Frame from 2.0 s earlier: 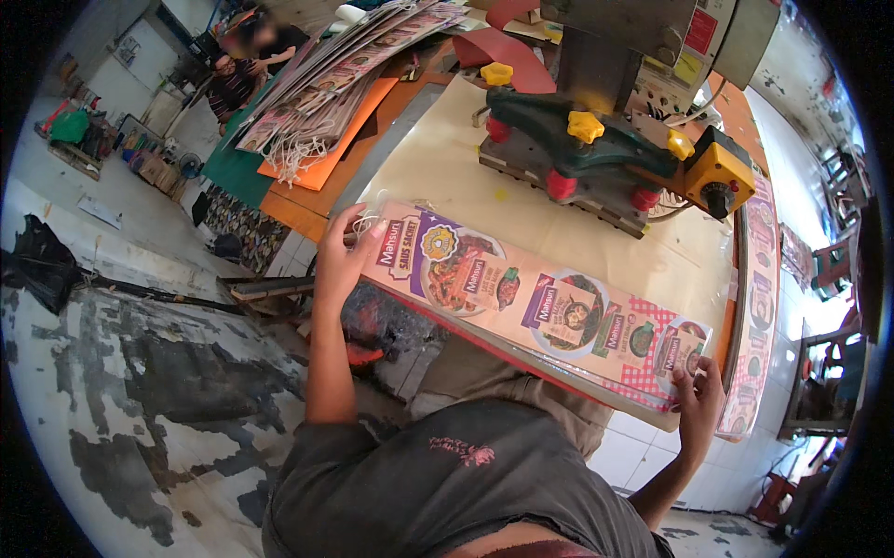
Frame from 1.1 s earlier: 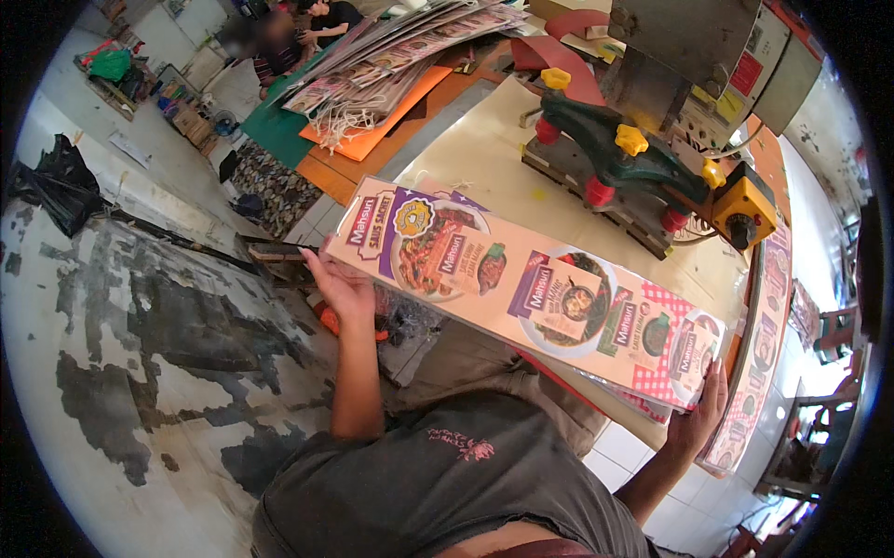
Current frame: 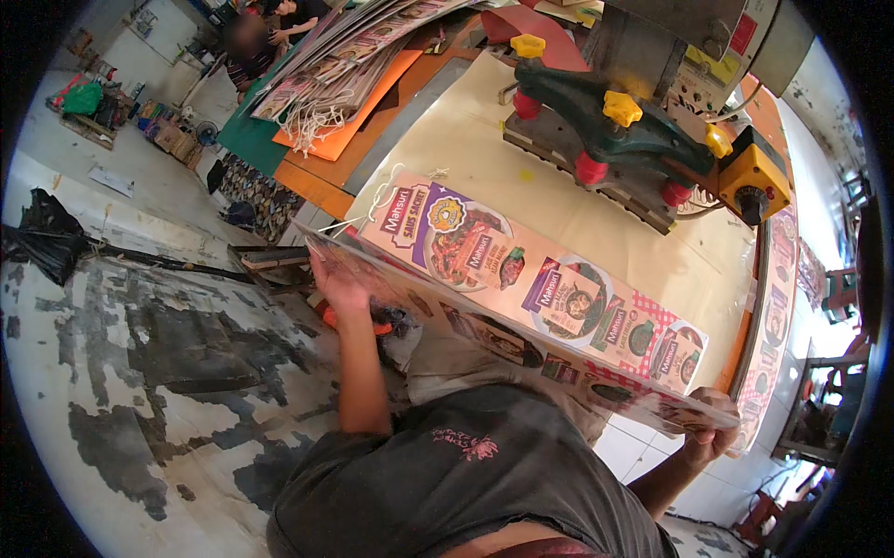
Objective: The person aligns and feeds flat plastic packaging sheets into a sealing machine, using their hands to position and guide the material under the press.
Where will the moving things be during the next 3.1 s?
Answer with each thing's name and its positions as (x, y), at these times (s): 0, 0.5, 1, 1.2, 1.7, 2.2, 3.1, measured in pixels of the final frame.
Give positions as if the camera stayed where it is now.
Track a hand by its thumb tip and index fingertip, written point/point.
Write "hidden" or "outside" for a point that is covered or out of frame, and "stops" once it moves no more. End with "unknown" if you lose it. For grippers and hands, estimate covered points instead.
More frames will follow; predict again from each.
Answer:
Mahsuri printed hanger card in plastic sleeve: (503, 342) (466, 320) (434, 313) (433, 304) (459, 325) (487, 319) (475, 328)
left hand: (310, 253)/(323, 228) (260, 256)/(266, 236) (226, 248)/(248, 207) (207, 308)/(207, 294) (284, 410)/(282, 411) (359, 401)/(361, 384) (450, 323)/(477, 285)
right hand: (699, 447)/(703, 413) (679, 392)/(676, 387) (635, 297)/(609, 291) (637, 289)/(623, 267) (560, 307)/(562, 263) (563, 294)/(561, 257) (562, 295)/(556, 262)

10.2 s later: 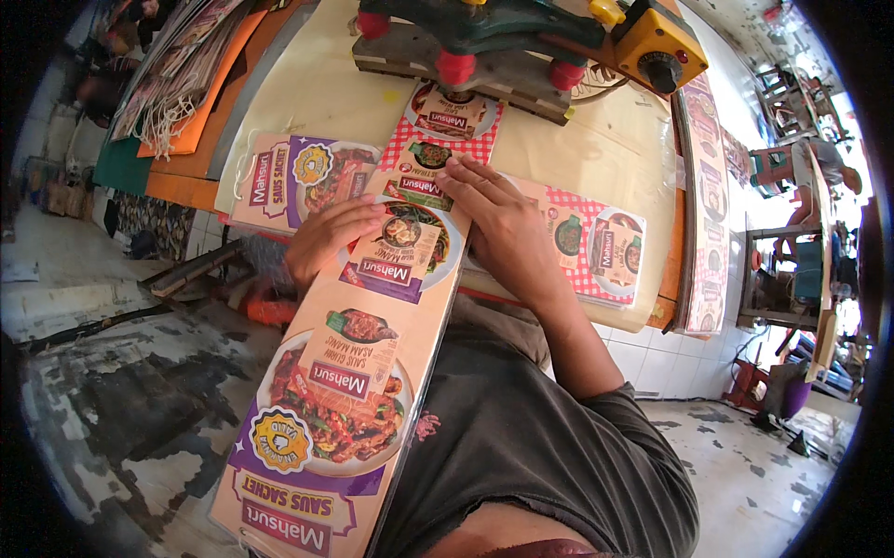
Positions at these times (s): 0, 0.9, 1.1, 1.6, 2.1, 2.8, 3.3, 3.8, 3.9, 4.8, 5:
Mahsuri printed hanger card in plastic sleeve: (383, 279) (369, 275) (368, 273) (301, 265) (282, 222) (338, 218) (340, 223) (267, 220) (273, 210) (363, 200) (393, 177)
thin clear plastic offcut strip: hidden hidden hidden hidden hidden hidden hidden (644, 191) (689, 182) hidden hidden
left hand: (359, 285)/(371, 223) (377, 260)/(325, 201) (365, 255)/(297, 207) (311, 383)/(264, 241) (226, 267)/(219, 231) (231, 257)/(233, 211) (241, 265)/(229, 211) (194, 276)/(174, 229) (190, 260)/(180, 218) (352, 212)/(343, 170) (406, 203)/(408, 176)
right hand: (471, 207)/(448, 175) (460, 210)/(443, 175) (461, 211)/(444, 173) (409, 245)/(405, 193) (542, 198)/(564, 162) (574, 170)/(568, 169) (579, 172)/(575, 169) (682, 172)/(674, 167) (714, 186)/(703, 179) (626, 238)/(615, 215) (637, 235)/(628, 239)

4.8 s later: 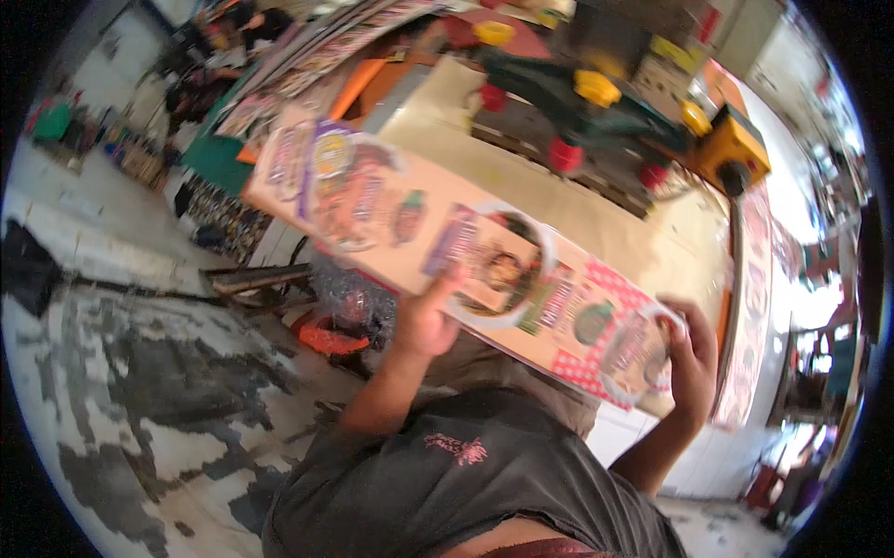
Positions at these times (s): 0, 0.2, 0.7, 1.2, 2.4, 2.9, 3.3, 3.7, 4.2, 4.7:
Mahsuri printed hanger card in plastic sleeve: (468, 265) (492, 250) (500, 257) (550, 288) (802, 299) (754, 287) (757, 300) stops
left hand: (453, 272)/(448, 232) (503, 275)/(507, 252) (523, 285)/(529, 267) (495, 296)/(508, 272) (506, 334)/(528, 298) (467, 298)/(480, 263) (471, 293)/(485, 261) (489, 299)/(503, 273) (516, 309)/(528, 284) (518, 307)/(531, 283)
right hand: (673, 330)/(667, 309) (682, 329)/(675, 331) (693, 325)/(686, 327) (698, 343)/(709, 313) (801, 358)/(790, 359) (750, 325)/(767, 315) (753, 330)/(771, 323) (679, 336)/(705, 311) (637, 351)/(646, 311) (630, 360)/(650, 320)

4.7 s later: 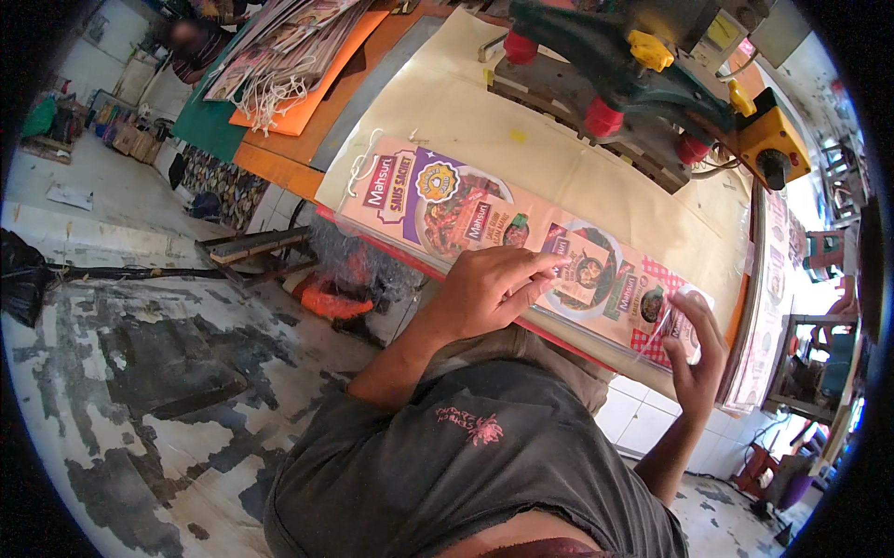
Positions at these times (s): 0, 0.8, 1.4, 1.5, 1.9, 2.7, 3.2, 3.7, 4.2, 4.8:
Mahsuri printed hanger card in plastic sleeve: (552, 258) (563, 259) (559, 245) (553, 243) (554, 254) (571, 244) (474, 264) (279, 203) (454, 286) (451, 302)
left hand: (544, 283)/(559, 258) (307, 203)/(274, 184) (304, 220)/(343, 151) (305, 232)/(355, 151) (297, 234)/(326, 145) (391, 188)/(406, 145) (292, 220)/(330, 170) (223, 190)/(259, 166) (513, 234)/(519, 239) (495, 250)/(508, 206)
right hand: (655, 343)/(676, 302) (697, 302)/(716, 299) (699, 329)/(702, 336) (695, 331)/(698, 337) (693, 333)/(695, 342) (700, 336)/(700, 346) (628, 333)/(641, 324) (603, 353)/(614, 328) (560, 346)/(547, 311) (559, 327)/(545, 285)

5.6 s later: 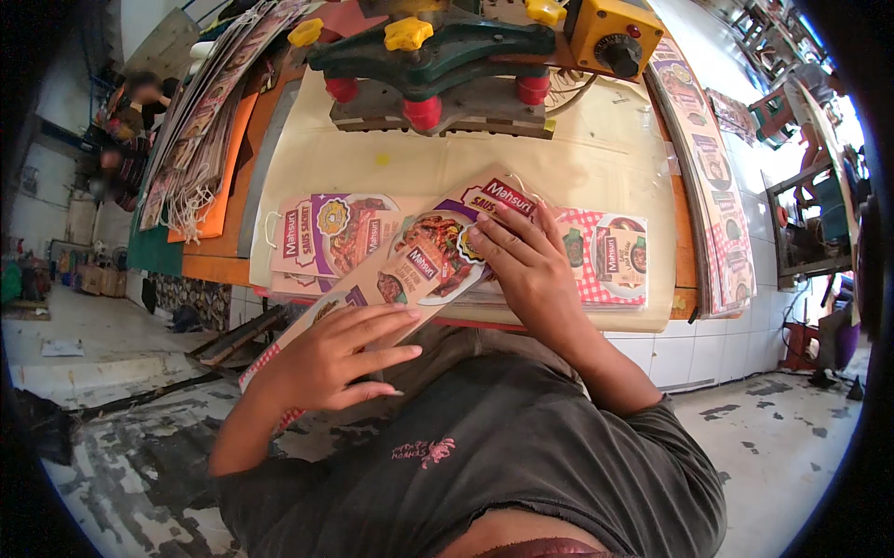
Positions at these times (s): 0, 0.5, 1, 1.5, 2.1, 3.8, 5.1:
Mahsuri printed hanger card in plastic sleeve: (366, 300) (326, 256) (314, 339) (372, 334) (381, 334) (379, 343) (372, 340)
left hand: (393, 388)/(415, 348) (383, 422)/(403, 407) (323, 261)/(325, 220) (395, 281)/(395, 245) (403, 282)/(402, 249) (398, 226)/(413, 166) (399, 225)/(422, 186)
right hand: (495, 266)/(478, 233) (502, 236)/(484, 202) (482, 254)/(450, 226) (485, 248)/(467, 208) (496, 247)/(470, 207) (428, 213)/(458, 170) (471, 277)/(436, 236)

